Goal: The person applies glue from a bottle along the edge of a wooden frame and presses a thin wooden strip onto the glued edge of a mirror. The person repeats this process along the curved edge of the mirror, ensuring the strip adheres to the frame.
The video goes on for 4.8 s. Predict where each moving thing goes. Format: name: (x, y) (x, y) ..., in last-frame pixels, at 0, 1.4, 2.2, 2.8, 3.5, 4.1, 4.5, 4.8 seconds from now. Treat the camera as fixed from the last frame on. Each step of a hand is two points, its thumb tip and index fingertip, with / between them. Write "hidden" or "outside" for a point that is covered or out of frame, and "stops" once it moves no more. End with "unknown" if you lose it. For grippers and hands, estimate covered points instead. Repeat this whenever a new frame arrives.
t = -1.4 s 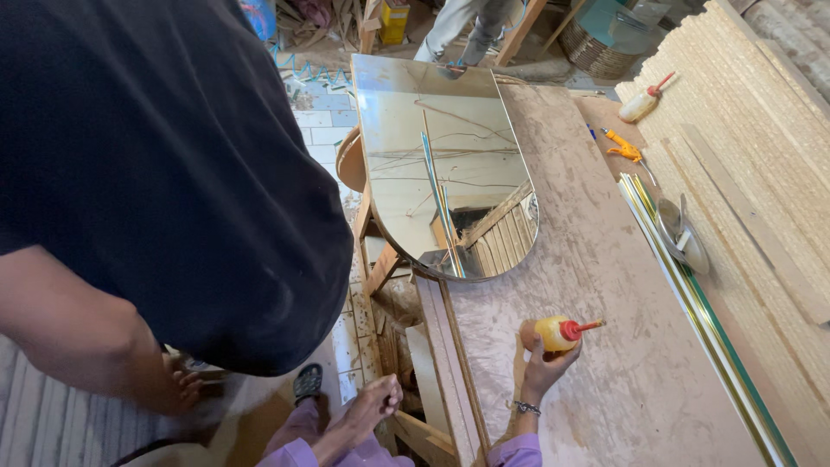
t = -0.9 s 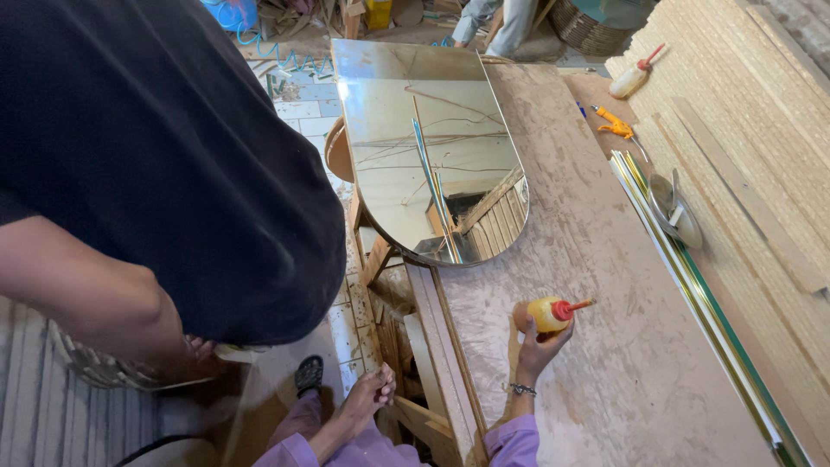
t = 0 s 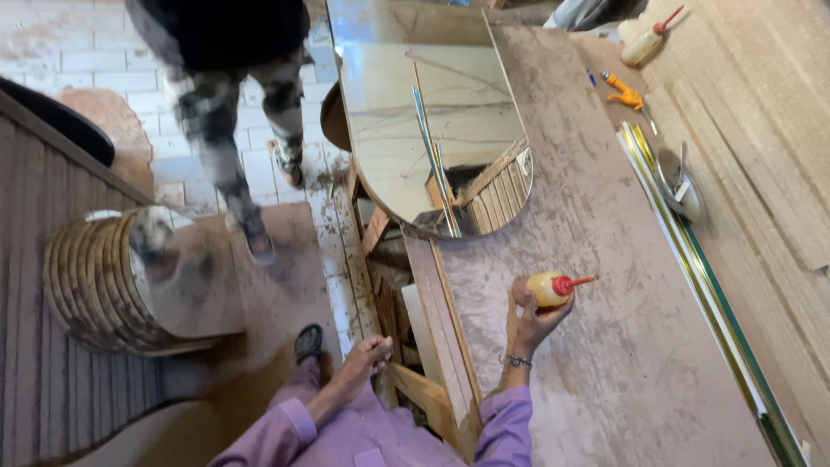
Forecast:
arched mirror with wooden backing: (433, 114) (433, 114) (433, 114) (433, 114) (433, 114) (329, 71) (355, 89) (320, 61)
yellow glue bottle with red nozzle: (546, 289) (550, 292) (548, 295) (545, 293) (522, 289) stops
left hand: (389, 340)/(387, 350) (355, 323)/(358, 329) (365, 330)/(369, 336) (374, 342)/(377, 344) (349, 307)/(348, 311) (353, 204)/(363, 215) (352, 213)/(354, 221) (284, 180)/(291, 192)
right hand: (529, 288)/(572, 286) (533, 293)/(574, 291) (530, 296)/(569, 292) (527, 292)/(573, 302) (484, 313)/(491, 304) (453, 278)/(467, 277) (429, 241)/(455, 252) (381, 225)/(408, 242)

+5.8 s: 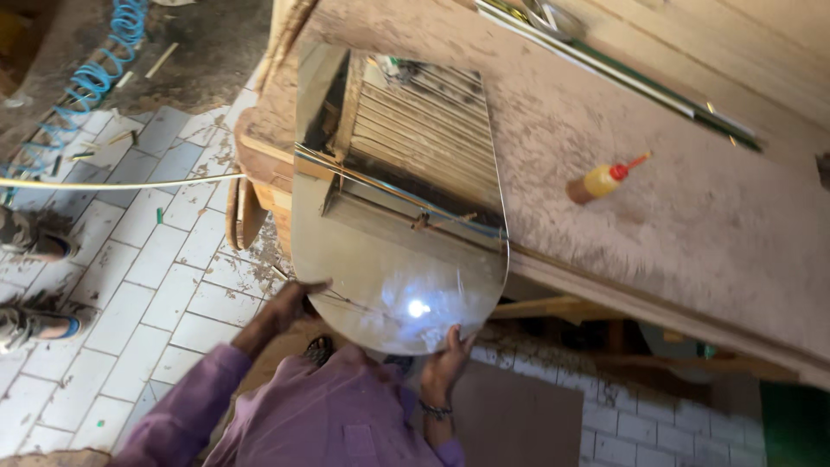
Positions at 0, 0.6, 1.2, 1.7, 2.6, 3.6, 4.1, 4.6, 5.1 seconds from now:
arched mirror with wooden backing: (399, 197) (411, 173) (406, 173) (413, 164) (329, 259) stops
yellow glue bottle with red nozzle: (597, 183) (597, 183) (597, 183) (597, 183) (523, 146) (326, 346) (319, 342) (307, 336) (321, 333)
left hand: (326, 280)/(327, 293) (352, 245)/(326, 231) (350, 253)/(319, 247) (348, 262)/(309, 250) (397, 292)/(351, 296) (336, 374)/(281, 376) (307, 379)/(280, 370) (302, 371)/(287, 365) (316, 369)/(302, 359)
right hand: (455, 329)/(474, 318) (419, 286)/(450, 285) (466, 255)/(464, 253) (469, 270)/(474, 259) (524, 153)/(532, 117) (386, 301)/(344, 262) (378, 294)/(340, 278) (343, 242)/(309, 257) (352, 230)/(317, 267)

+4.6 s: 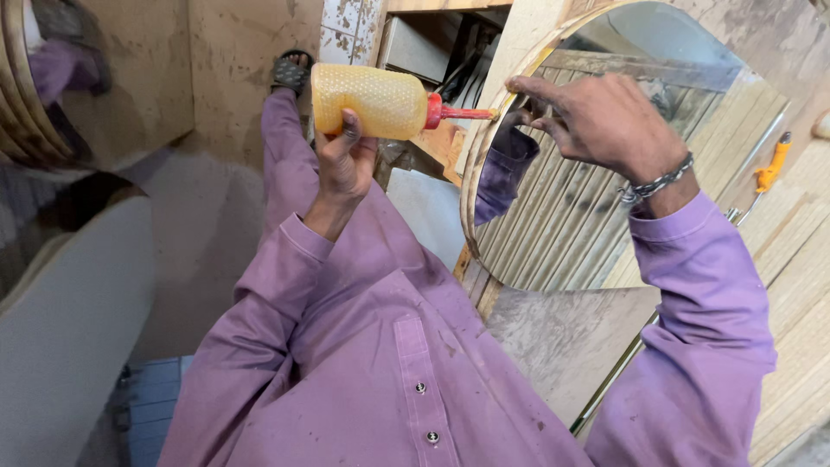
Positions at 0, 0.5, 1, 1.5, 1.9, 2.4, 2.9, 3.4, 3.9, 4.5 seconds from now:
yellow glue bottle with red nozzle: (375, 104) (380, 123) (395, 151) (378, 135) (373, 100) (419, 73) (444, 64) (427, 56) (416, 63) (411, 74)
left hand: (350, 114)/(347, 91) (357, 132)/(359, 109) (374, 151)/(386, 136) (366, 149)/(371, 121) (393, 146)/(349, 77) (450, 136)/(407, 36) (469, 107)/(439, 34) (429, 88)/(418, 35) (408, 82)/(402, 47) (400, 83)/(396, 63)
right hand: (544, 119)/(513, 78) (556, 126)/(497, 94) (565, 147)/(498, 133) (574, 102)/(557, 48) (632, 32)/outside (567, 137)/(526, 110) (558, 122)/(579, 62) (550, 149)/(546, 80) (552, 152)/(548, 77) (562, 147)/(538, 70)

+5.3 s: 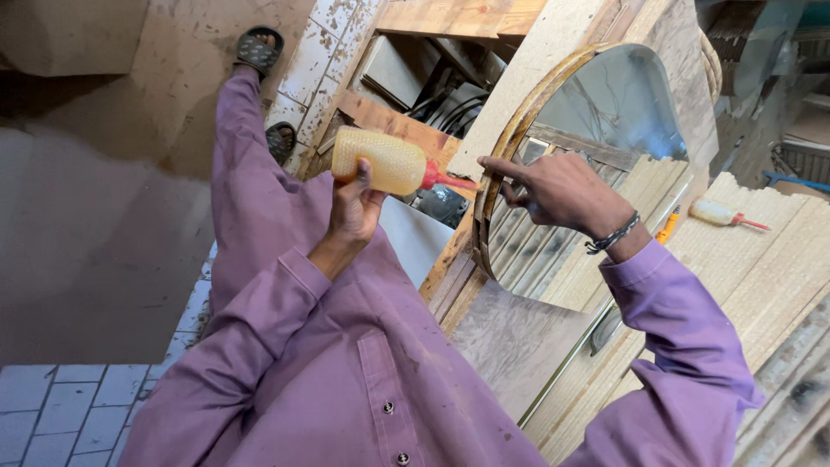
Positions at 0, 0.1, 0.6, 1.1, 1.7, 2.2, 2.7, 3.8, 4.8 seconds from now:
yellow glue bottle with red nozzle: (383, 162) (381, 167) (364, 179) (381, 109) (375, 122) (371, 132) (336, 96) (328, 72) (386, 222)
left hand: (363, 160)/(369, 145) (362, 166)/(368, 151) (340, 175)/(363, 166) (374, 132)/(360, 89) (354, 131)/(357, 104) (350, 133)/(363, 118) (310, 93)/(336, 92) (294, 41)/(333, 63) (394, 185)/(409, 218)
right hand: (536, 201)/(483, 161) (529, 200)/(480, 163) (501, 222)/(466, 182) (557, 122)/(505, 92) (541, 150)/(491, 107) (535, 182)/(473, 160) (532, 70)/(483, 27) (450, 126)/(440, 95) (390, 263)/(481, 238)

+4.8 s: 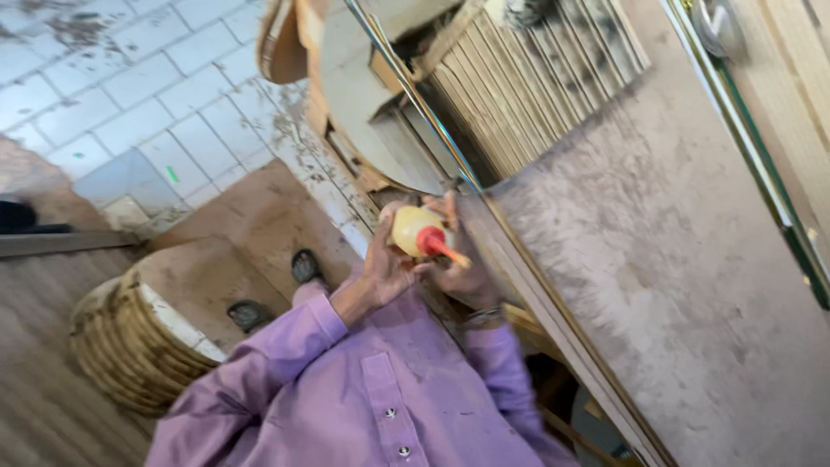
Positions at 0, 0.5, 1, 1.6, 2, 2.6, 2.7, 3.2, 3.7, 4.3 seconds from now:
arched mirror with wooden backing: (467, 84) (461, 126) (391, 111) (345, 141) (408, 108) (385, 104) (385, 108) (401, 120) stops
yellow glue bottle with red nozzle: (418, 231) (599, 277) (584, 264) (584, 264) (584, 264) (584, 264) (584, 264) (584, 264) (591, 259) (225, 203)
left hand: (384, 210)/(422, 217) (369, 223)/(380, 226) (286, 227)/(291, 227) (174, 73)/(186, 87) (260, 94)/(265, 72) (269, 147)/(289, 115) (271, 144)/(291, 118) (293, 151)/(313, 118) (300, 200)/(280, 169) (210, 243)/(77, 218)
right hand: (413, 267)/(453, 191) (584, 273)/(647, 288) (487, 304)/(497, 293) (378, 297)/(380, 289) (432, 280)/(439, 298) (433, 285)/(440, 288) (438, 284)/(446, 288) (451, 316)/(446, 305) (573, 248)/(618, 244) (235, 225)/(231, 175)

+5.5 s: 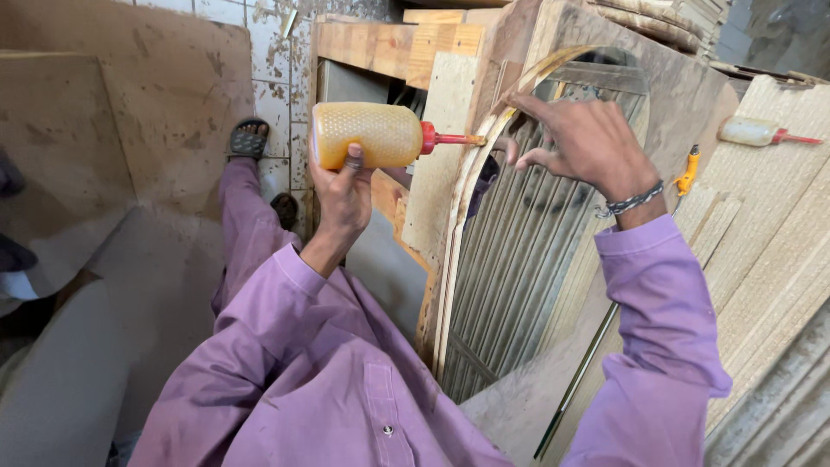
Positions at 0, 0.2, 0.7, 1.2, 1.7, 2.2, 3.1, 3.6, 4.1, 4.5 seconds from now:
yellow glue bottle with red nozzle: (372, 136) (374, 144) (379, 148) (383, 145) (392, 151) (394, 169) (423, 117) (382, 124) (386, 155) (388, 175)
left hand: (355, 150)/(337, 120) (352, 150)/(342, 126) (355, 155)/(354, 138) (360, 152)/(360, 138) (367, 162)/(357, 148) (372, 178)/(365, 170) (434, 157)/(396, 125) (366, 157)/(346, 128) (366, 180)/(360, 162) (371, 199)/(371, 182)
right hand: (515, 170)/(508, 95) (508, 187)/(485, 129) (531, 101)/(496, 73) (544, 153)/(479, 122) (540, 147)/(478, 136) (540, 161)/(478, 159) (511, 119)/(479, 78) (522, 131)/(473, 114) (518, 160)/(474, 148) (515, 195)/(469, 184)

